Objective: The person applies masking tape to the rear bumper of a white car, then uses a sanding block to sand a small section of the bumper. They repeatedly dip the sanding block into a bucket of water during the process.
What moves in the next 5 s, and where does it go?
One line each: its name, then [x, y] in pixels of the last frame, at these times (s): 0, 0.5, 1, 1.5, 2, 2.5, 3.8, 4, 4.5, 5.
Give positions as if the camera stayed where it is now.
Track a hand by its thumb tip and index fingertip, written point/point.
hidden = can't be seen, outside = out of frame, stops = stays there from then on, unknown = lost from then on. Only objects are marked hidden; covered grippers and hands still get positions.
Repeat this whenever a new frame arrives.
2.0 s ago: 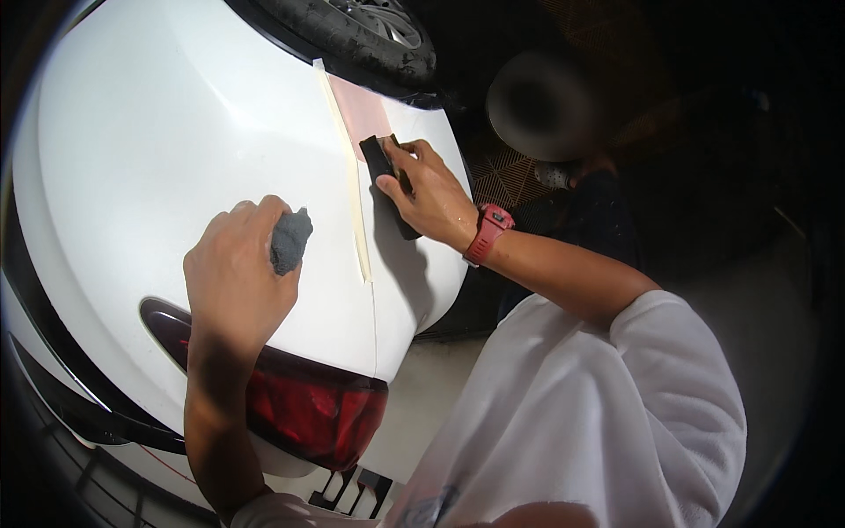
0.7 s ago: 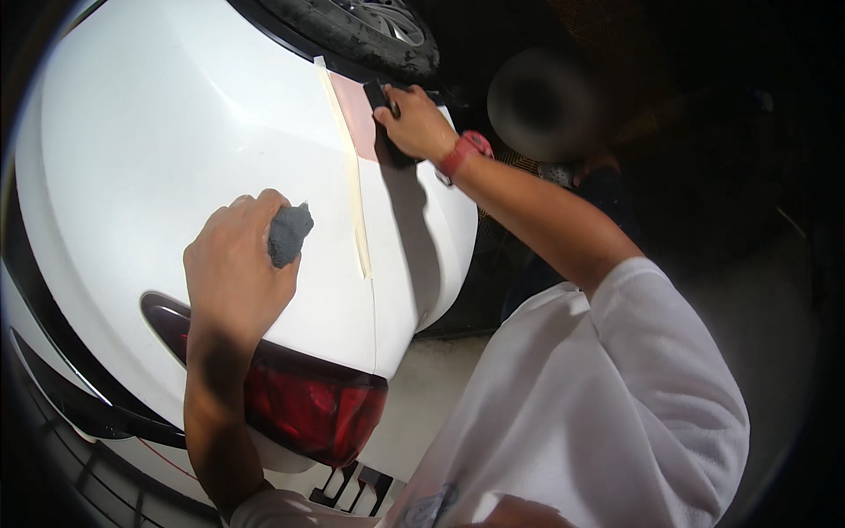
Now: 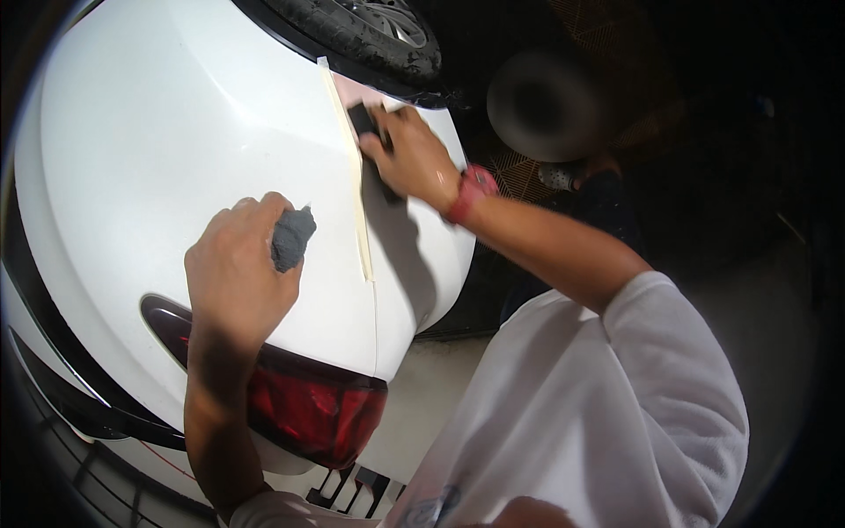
black sanding block: [375, 148] [394, 125] [396, 171] [409, 174] [419, 144] [400, 176] [387, 175] [387, 142] [385, 199] [395, 177]
right hand: [368, 133]/[377, 107] [385, 126]/[393, 101] [394, 164]/[401, 134] [400, 163]/[408, 138] [410, 142]/[420, 119] [395, 170]/[404, 140] [381, 166]/[390, 135] [378, 146]/[390, 123] [380, 183]/[389, 147] [390, 162]/[399, 132]

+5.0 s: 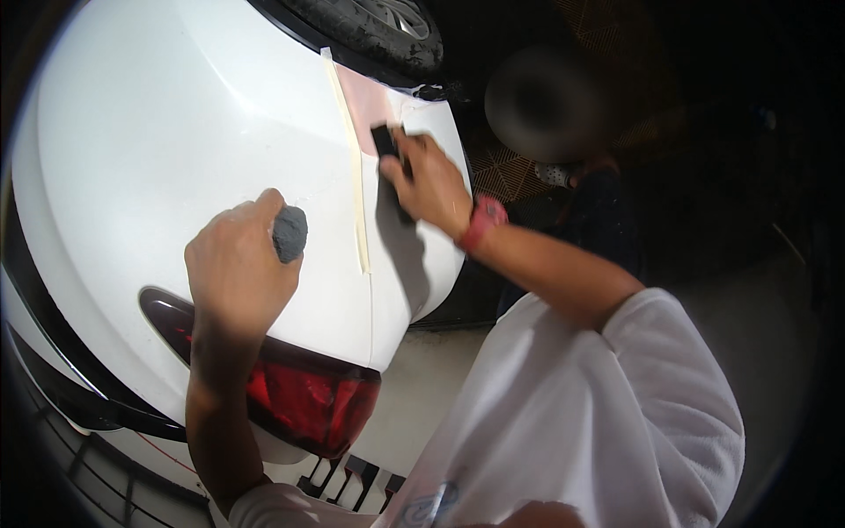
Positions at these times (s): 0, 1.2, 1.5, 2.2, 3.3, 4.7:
black sanding block: [393, 170] [379, 150] [381, 174] [375, 150] [376, 140] [389, 126]
right hand: [389, 155]/[399, 125] [373, 140]/[385, 112] [373, 164]/[383, 127] [364, 140]/[374, 112] [371, 134]/[382, 106] [379, 126]/[391, 101]

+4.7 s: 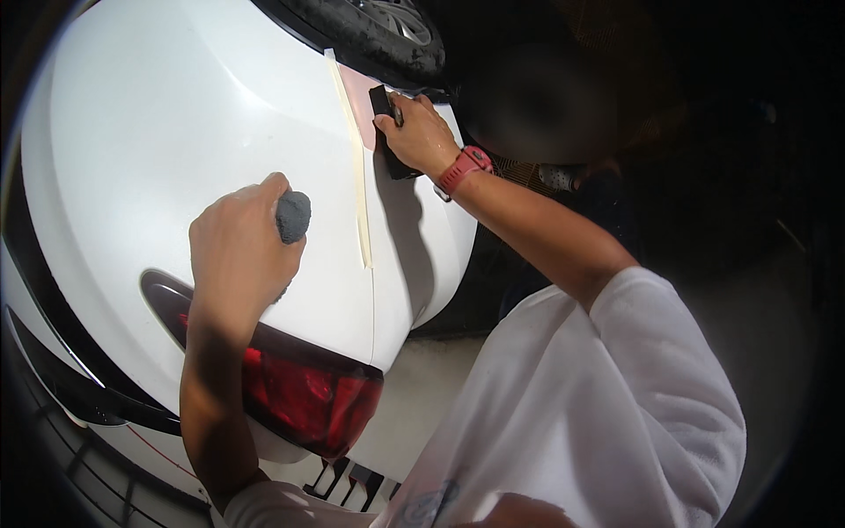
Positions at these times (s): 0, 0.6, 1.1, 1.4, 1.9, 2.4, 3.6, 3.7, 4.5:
black sanding block: [389, 129] [380, 160] [397, 140] [404, 188] [444, 214] [625, 145] [566, 77] [563, 74] [526, 49]
gray wet cloth: [292, 215] [294, 218] [295, 215] [292, 224] [275, 209] [297, 142] [536, 107] [536, 108] [548, 98]
left hand: [283, 231]/[273, 210] [286, 229]/[275, 203] [285, 226]/[275, 201] [285, 228]/[274, 203] [264, 203]/[259, 174] [284, 151]/[273, 128] [548, 111]/[536, 116] [543, 109]/[527, 113] [498, 108]/[499, 103]
right hand: [379, 128]/[391, 105] [368, 152]/[380, 121] [387, 143]/[394, 115] [399, 177]/[406, 142] [441, 203]/[446, 167] [622, 152]/[623, 133] [564, 68]/[557, 60] [562, 65]/[554, 56] [515, 35]/[508, 28]

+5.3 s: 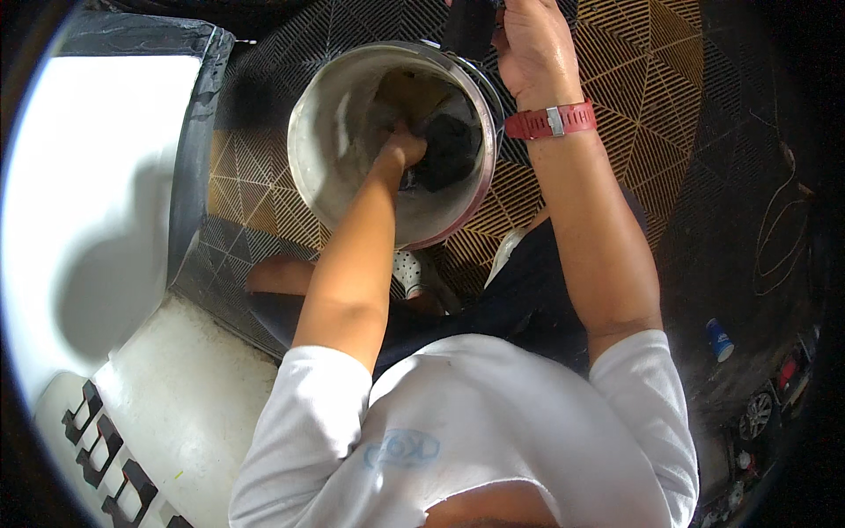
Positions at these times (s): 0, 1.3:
left hand: [429, 136]/[409, 116] [405, 124]/[394, 95]

